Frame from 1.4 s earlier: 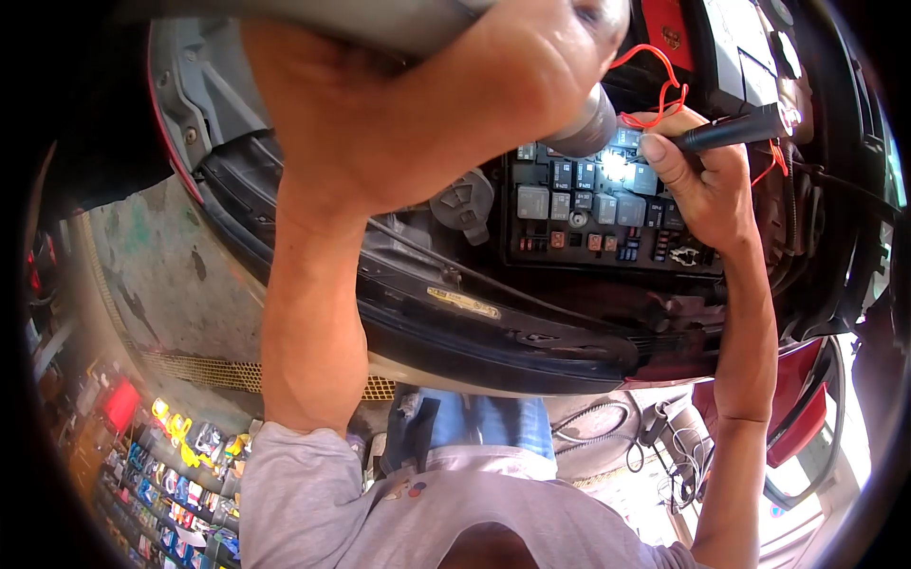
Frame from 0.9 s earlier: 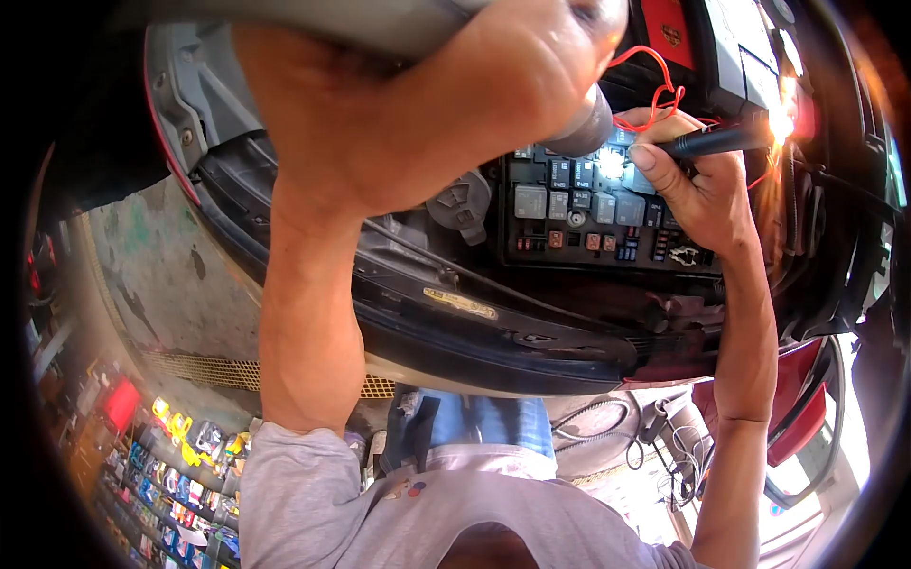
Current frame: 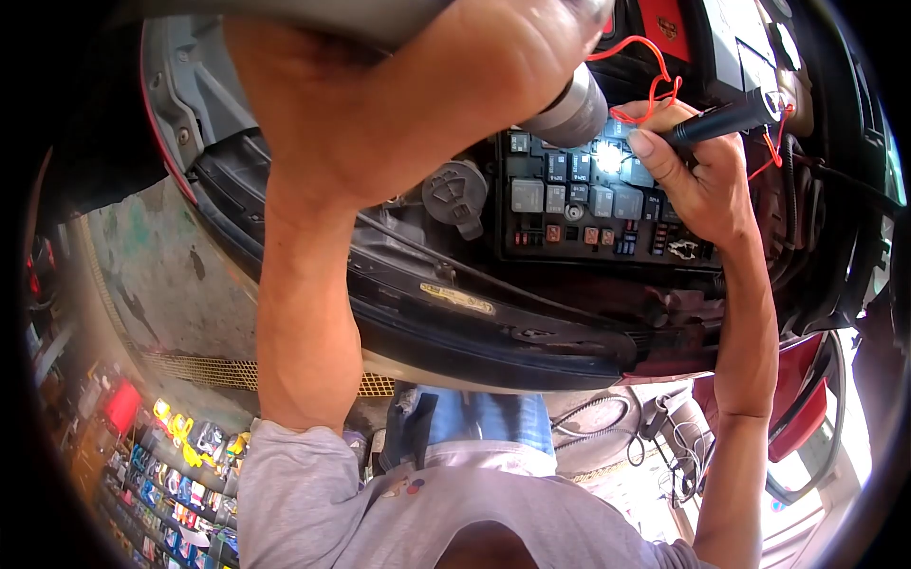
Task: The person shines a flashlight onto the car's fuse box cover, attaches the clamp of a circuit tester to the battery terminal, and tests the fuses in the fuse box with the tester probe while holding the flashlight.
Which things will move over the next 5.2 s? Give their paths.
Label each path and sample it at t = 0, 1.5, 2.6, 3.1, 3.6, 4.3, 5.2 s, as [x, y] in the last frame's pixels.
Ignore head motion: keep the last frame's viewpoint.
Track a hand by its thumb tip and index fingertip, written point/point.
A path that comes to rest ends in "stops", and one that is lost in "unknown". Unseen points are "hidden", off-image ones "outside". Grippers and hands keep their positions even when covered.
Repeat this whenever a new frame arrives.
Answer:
silver metal flashlight: [406, 14] [397, 12] [403, 13] [525, 125] [530, 126] [521, 122] [591, 136]
pen-shaped circuit tester with red lead: [717, 122] [709, 130] [707, 123] [754, 145] [736, 245] [774, 220] [802, 209]
left hand: outside/[519, 56] outside/[484, 83] outside/[519, 27] [545, 46]/[532, 41] [624, 188]/[612, 155] [434, 136]/[524, 51] [533, 272]/[580, 56]
right hand: [633, 142]/[635, 131] [619, 150]/[634, 142] [628, 148]/[643, 149] [681, 154]/[661, 147] [673, 238]/[654, 228] [725, 218]/[702, 214] [749, 165]/[730, 155]

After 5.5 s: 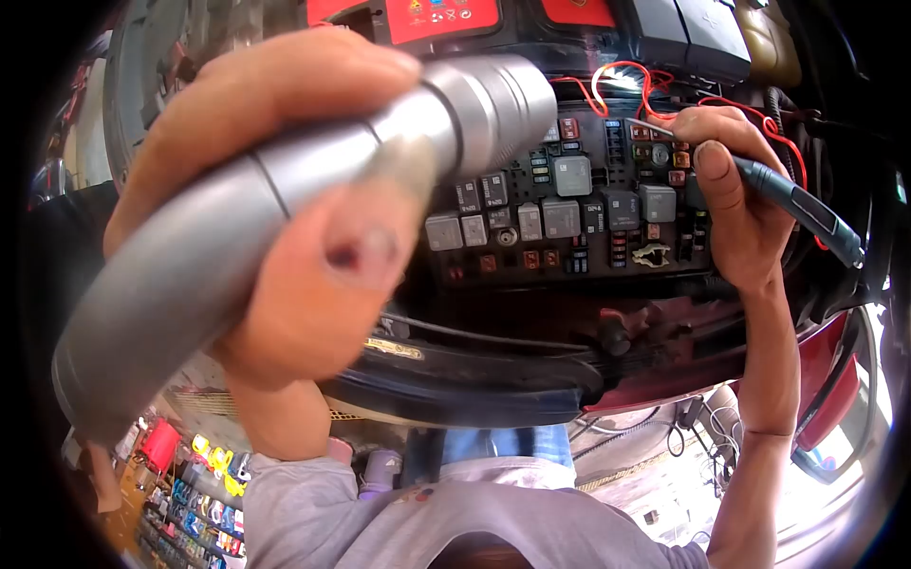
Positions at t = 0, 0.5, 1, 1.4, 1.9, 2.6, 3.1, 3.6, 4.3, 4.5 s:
silver metal flashlight: [292, 178] [338, 242] [314, 211] [285, 205] [282, 200] [286, 197] [470, 231] [459, 276] [429, 237] [433, 232]
pen-shaped circuit tester with red lead: [780, 192] [774, 133] [753, 131] [752, 133] [750, 133] [767, 126] [802, 154] [798, 109] [775, 132] [772, 138]
left hand: [303, 222]/[291, 84] [481, 346]/[475, 128] [403, 234]/[404, 69] [410, 251]/[424, 83] [419, 234]/[439, 76] [417, 234]/[436, 78] [563, 274]/[579, 156] [569, 382]/[538, 176] [527, 387]/[500, 132] [515, 385]/[500, 132]
right hand: [701, 143]/[683, 127] [657, 108]/[655, 114] [643, 115]/[652, 116] [640, 114]/[649, 115] [642, 112]/[653, 118] [667, 99]/[669, 114] [730, 123]/[715, 117] [712, 89]/[690, 91] [684, 143]/[681, 144] [680, 151]/[685, 153]

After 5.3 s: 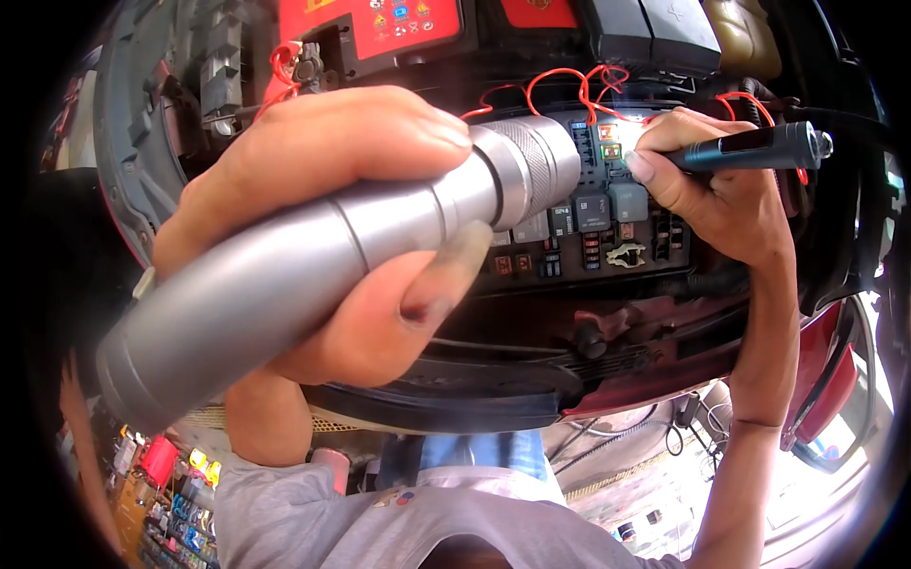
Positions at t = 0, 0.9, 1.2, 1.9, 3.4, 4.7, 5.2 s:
silver metal flashlight: [335, 242] [320, 242] [323, 242] [320, 243] [357, 254] [332, 223] [334, 225]
pen-shaped circuit tester with red lead: [740, 149] [737, 144] [740, 146] [729, 154] [728, 283] stops
left hand: [415, 316]/[420, 149] [413, 315]/[417, 142] [418, 311]/[418, 142] [432, 327]/[421, 149] [392, 263]/[436, 186] [361, 255]/[400, 151] [362, 250]/[409, 152]
right hand: [636, 164]/[654, 158] [639, 155]/[648, 153] [638, 158]/[649, 156] [632, 161]/[650, 166] [645, 262]/[644, 248] [652, 256]/[648, 247] [646, 261]/[643, 252]

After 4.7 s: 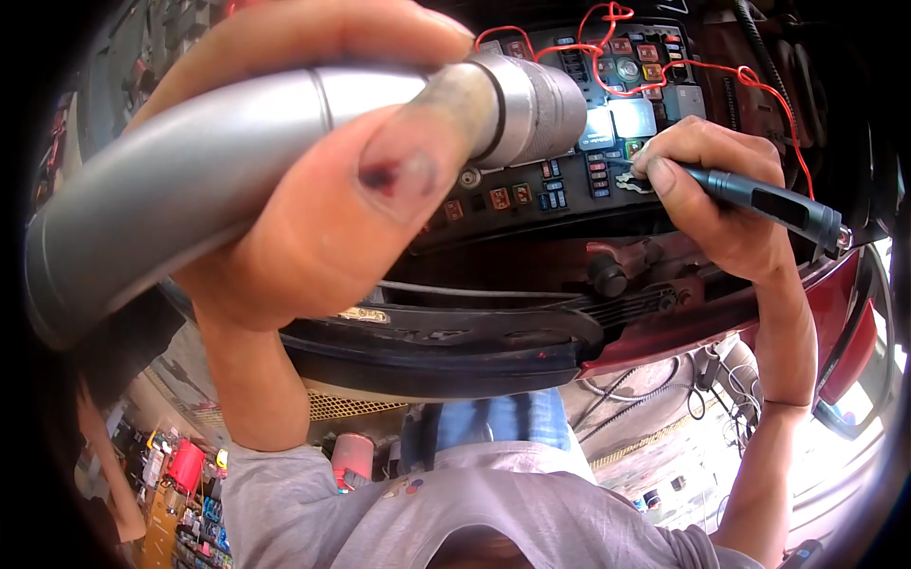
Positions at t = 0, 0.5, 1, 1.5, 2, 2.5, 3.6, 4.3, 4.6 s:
silver metal flashlight: [270, 128] [272, 129] [281, 129] [281, 124] [277, 123] [283, 119] [274, 127] [286, 140] [291, 136]
left hand: [308, 165]/[343, 42] [309, 159]/[350, 37] [298, 138]/[346, 38] [292, 152]/[343, 36] [294, 124]/[345, 38] [294, 110]/[349, 34] [263, 133]/[333, 41] [315, 146]/[362, 60] [327, 153]/[377, 64]
right hand: [667, 169]/[660, 162] [660, 175]/[656, 165] [653, 179]/[649, 168] [651, 181]/[647, 169] [660, 176]/[656, 165] [669, 175]/[660, 170] [656, 182]/[652, 175] [658, 186]/[651, 176] [664, 183]/[658, 175]

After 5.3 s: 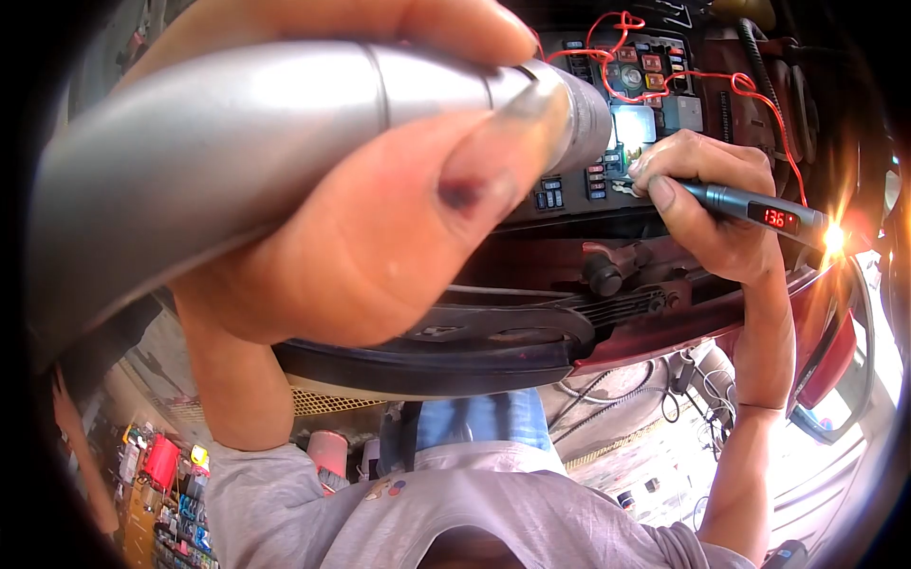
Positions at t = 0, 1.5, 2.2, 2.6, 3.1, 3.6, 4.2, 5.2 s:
pen-shaped circuit tester with red lead: [740, 205] [731, 209] [734, 209] [730, 216] [726, 217] [724, 219] [737, 220] [730, 214]
left hand: [348, 125]/[410, 26] [314, 111]/[380, 38] [315, 115]/[373, 35] [323, 126]/[370, 24] [326, 120]/[374, 23] [318, 129]/[369, 22] [320, 123]/[385, 19] unknown
right hand: [657, 184]/[652, 176] [649, 193]/[645, 185] [650, 197]/[651, 192] [647, 204]/[647, 199] [646, 200]/[646, 199] [641, 201]/[641, 196] [656, 203]/[654, 197] [648, 198]/[647, 191]

